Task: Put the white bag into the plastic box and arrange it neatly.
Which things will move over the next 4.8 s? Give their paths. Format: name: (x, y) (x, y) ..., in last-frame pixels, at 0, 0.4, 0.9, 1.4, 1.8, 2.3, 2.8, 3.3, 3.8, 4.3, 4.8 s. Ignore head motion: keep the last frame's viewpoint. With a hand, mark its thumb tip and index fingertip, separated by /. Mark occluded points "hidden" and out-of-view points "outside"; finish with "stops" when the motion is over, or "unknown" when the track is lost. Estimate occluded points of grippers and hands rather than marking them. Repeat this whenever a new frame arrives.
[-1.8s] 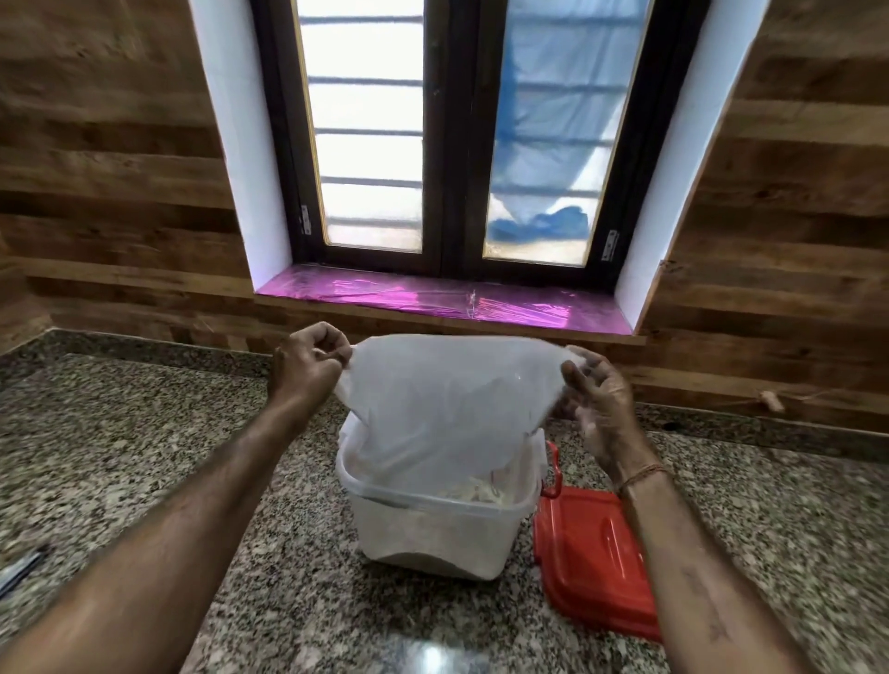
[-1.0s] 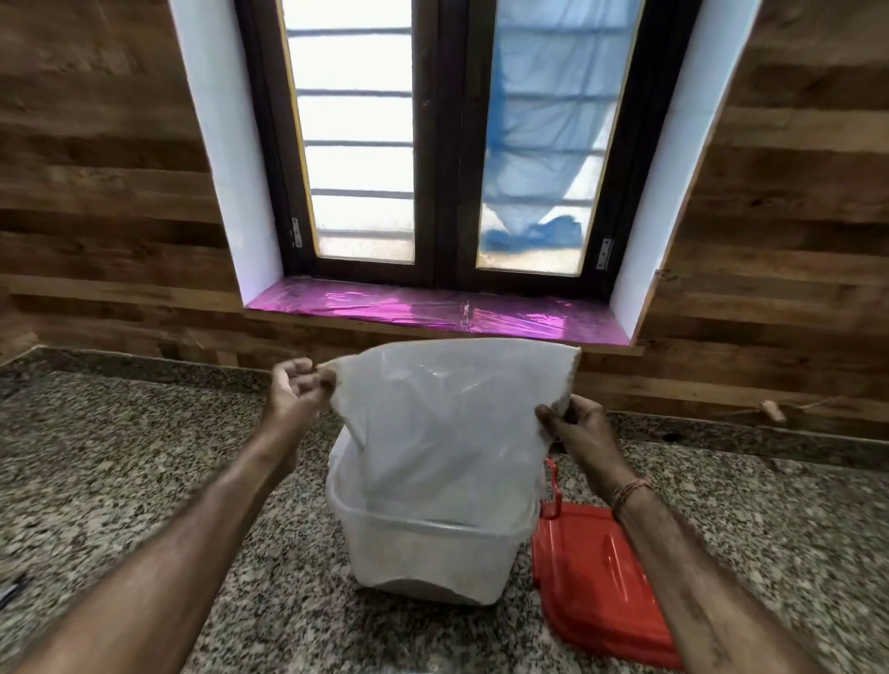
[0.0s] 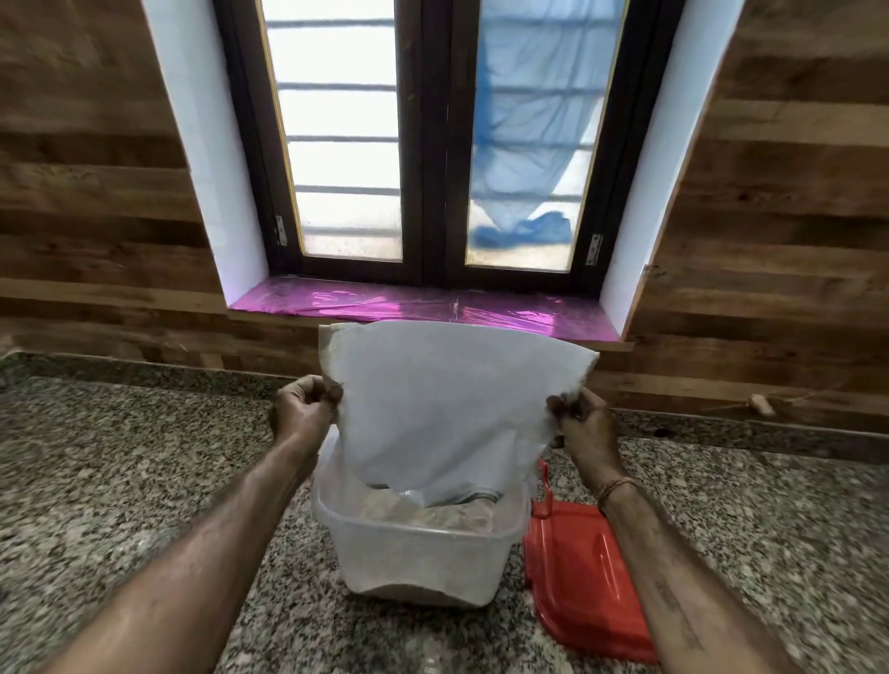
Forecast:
white plastic bag: (444, 410) (431, 422) (427, 424) (433, 425) (426, 430) (414, 421) (429, 416) (434, 411) (438, 405) (446, 407) (447, 419)
left hand: (340, 398)/(342, 395) (342, 408)/(336, 407) (380, 412)/(321, 375) (348, 386)/(336, 379) (347, 398)/(341, 377) (347, 429)/(342, 428) (343, 437)/(342, 427) (355, 439)/(345, 447) (358, 451)/(370, 443) (368, 452)/(374, 446) (368, 407)/(372, 399)
right hand: (551, 404)/(557, 409) (522, 418)/(523, 409) (512, 427)/(514, 414) (517, 424)/(522, 405) (475, 367)/(507, 315) (381, 323)/(397, 325) (408, 320)/(419, 324) (423, 309)/(434, 314) (435, 305)/(448, 309) (445, 312)/(455, 314) (423, 322)/(435, 321)

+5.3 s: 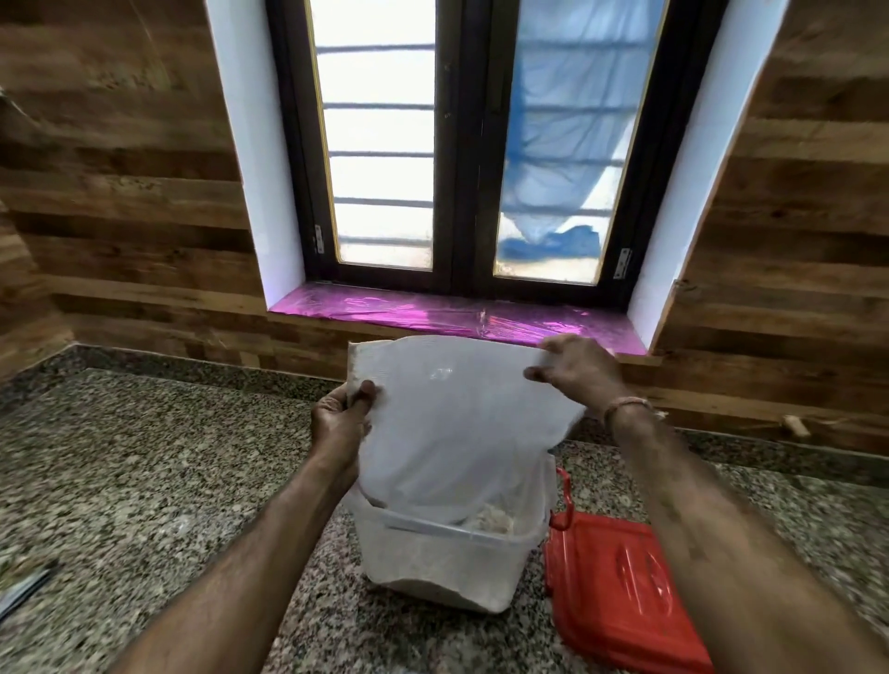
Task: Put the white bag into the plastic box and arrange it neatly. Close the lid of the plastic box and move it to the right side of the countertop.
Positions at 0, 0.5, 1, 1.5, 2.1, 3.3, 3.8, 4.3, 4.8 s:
white plastic bag: (456, 424) (464, 420) (451, 423) (458, 392) (252, 410) (233, 506) stops
red box lid: (632, 586) (632, 586) (632, 586) (632, 586) (632, 586) (632, 586) (632, 586) (634, 588) (613, 581)
left hand: (371, 383)/(368, 393) (383, 384)/(375, 389) (382, 408)/(375, 406) (374, 396)/(377, 390) (180, 408)/(170, 413) (243, 398)/(224, 391) (497, 447)/(468, 420) (569, 490)/(550, 467) (573, 490)/(556, 473)
right hand: (521, 373)/(535, 354) (545, 409)/(552, 400) (528, 450)/(529, 436) (545, 395)/(543, 389) (322, 377)/(326, 382) (285, 400)/(311, 380) (569, 441)/(592, 431) (653, 595)/(727, 593) (664, 576)/(689, 586)

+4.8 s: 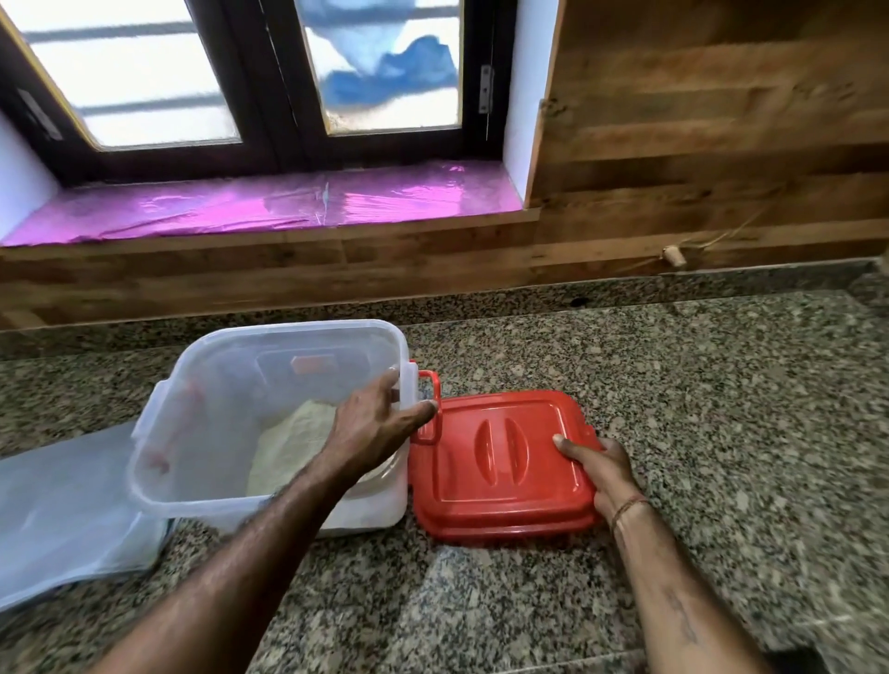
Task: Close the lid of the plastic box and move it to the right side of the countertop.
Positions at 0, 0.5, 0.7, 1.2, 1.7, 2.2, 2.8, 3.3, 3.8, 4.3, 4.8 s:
clear plastic box: (278, 428) (278, 428) (278, 428) (278, 428) (278, 428) (278, 428) (279, 515) (321, 381) (340, 359) (337, 352) (337, 352)
red box lid: (503, 461) (571, 361) (431, 354) (260, 403) (274, 408) (264, 412) (277, 408) (312, 295) (330, 278) stops
left hand: (434, 401)/(419, 382) (406, 344)/(383, 324) (313, 290)/(322, 279) (172, 373)/(176, 362) (184, 379)/(165, 385) (171, 390)/(150, 390) (181, 389)/(168, 383) (241, 277)/(239, 308) (264, 262)/(259, 289) (210, 322)/(176, 325) outside
right hand: (550, 444)/(576, 441) (664, 350)/(687, 336) (534, 330)/(563, 317) (336, 366)/(395, 350) (345, 379)/(417, 370) (343, 367)/(408, 378) (368, 374)/(399, 378) (387, 281)/(397, 301) (384, 253)/(405, 284) (337, 275)/(387, 240) (107, 530)/(159, 504)

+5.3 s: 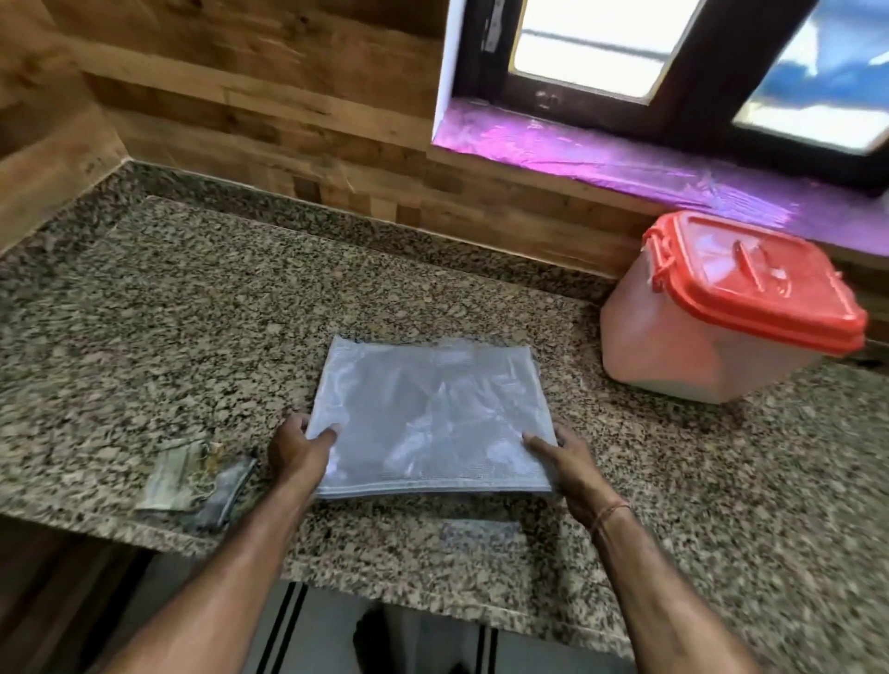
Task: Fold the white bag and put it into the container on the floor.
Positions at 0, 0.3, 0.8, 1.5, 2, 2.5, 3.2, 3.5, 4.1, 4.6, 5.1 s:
white plastic bag: (431, 417) (430, 431) (467, 451) (475, 473) (478, 470) (479, 384) (462, 494) (463, 473) (376, 539) outside outside
left hand: (339, 428)/(321, 428) (333, 434)/(323, 438) (379, 523)/(344, 472) (423, 448)/(401, 416) (415, 414)/(405, 426) (395, 376)/(387, 387) (422, 477)/(402, 430) (444, 438)/(437, 449) (328, 568)/(323, 576) outside outside
right hand: (522, 441)/(523, 431) (532, 475)/(528, 467) (589, 473)/(574, 482) (544, 486)/(544, 503) (570, 471)/(563, 484) (567, 417)/(561, 439) (506, 505)/(504, 506) (515, 472)/(503, 468) (456, 528)/(465, 574) outside outside

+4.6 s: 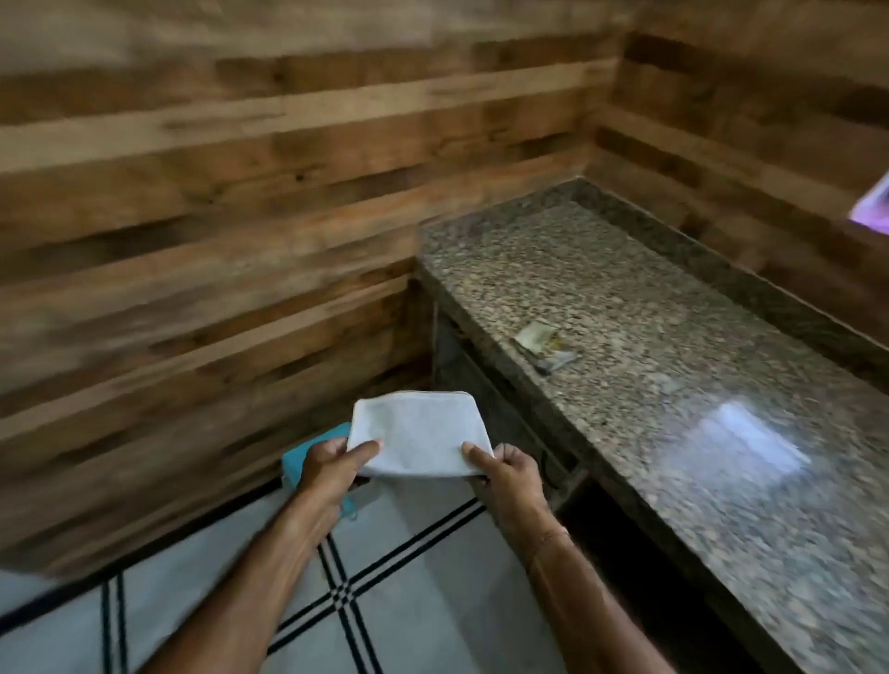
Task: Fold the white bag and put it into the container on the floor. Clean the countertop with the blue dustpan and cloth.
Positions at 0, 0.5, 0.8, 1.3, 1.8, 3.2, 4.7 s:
white plastic bag: (418, 435) (288, 473) (295, 477) (283, 492) (287, 483) hidden hidden
blue dustpan: (308, 459) (308, 459) (308, 459) (308, 459) (354, 451) (426, 451) (574, 511)
small patterned cloth: (545, 347) (545, 347) (545, 347) (545, 347) (545, 347) (545, 347) (616, 333)
left hand: (380, 446)/(376, 449) (261, 505)/(263, 495) (268, 487)/(268, 495) (266, 500)/(263, 509) (272, 494)/(270, 503) (371, 440)/(366, 437) (614, 339)/(609, 329)
right hand: (462, 452)/(490, 467) (328, 453)/(340, 459) (324, 453)/(332, 462) (324, 481)/(341, 498) (362, 498)/(368, 503) (427, 506)/(427, 521) (520, 565)/(523, 567)

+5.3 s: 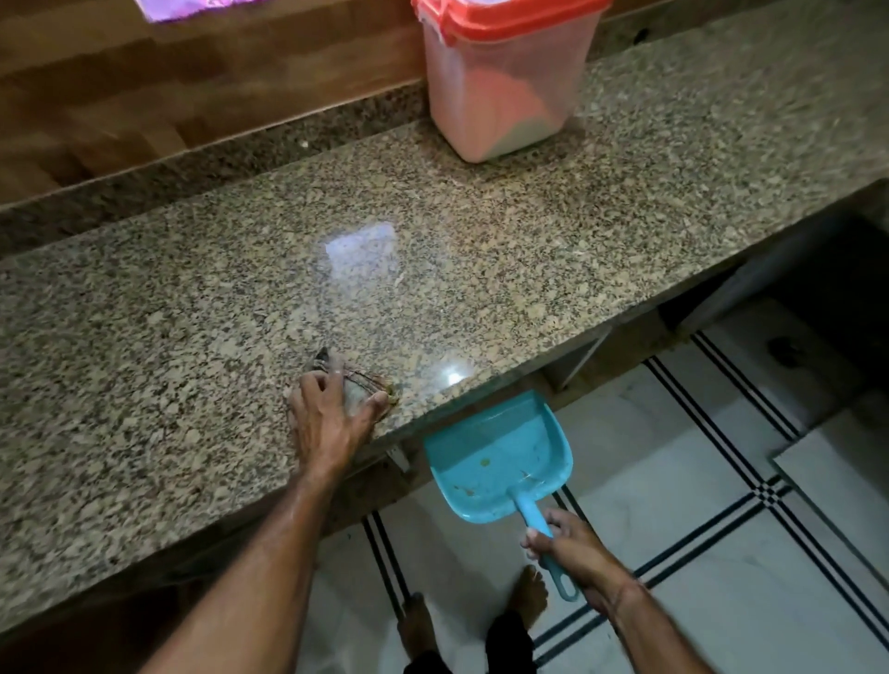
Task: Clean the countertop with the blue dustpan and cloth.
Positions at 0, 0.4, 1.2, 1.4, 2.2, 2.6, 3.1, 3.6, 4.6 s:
blue dustpan: (500, 459) (527, 439) (582, 408) (582, 398) (586, 383) (583, 382) (594, 378) (579, 385) (542, 404)
small patterned cloth: (350, 385) (405, 350) (528, 290) (445, 283) (532, 245) (428, 238) (376, 284) (469, 275) (389, 379)
left hand: (382, 395)/(336, 359) (425, 349)/(385, 358) (530, 298)/(513, 296) (450, 288)/(427, 296) (540, 268)/(539, 267) (440, 250)/(431, 246) (377, 297)/(362, 299) (467, 276)/(459, 279) (386, 386)/(386, 379)
right hand: (532, 541)/(531, 536) (562, 513)/(563, 510) (609, 475)/(605, 470) (614, 465)/(608, 455) (602, 431)/(598, 433) (603, 434)/(601, 441) (624, 434)/(624, 439) (614, 434)/(614, 439) (580, 447)/(578, 451)

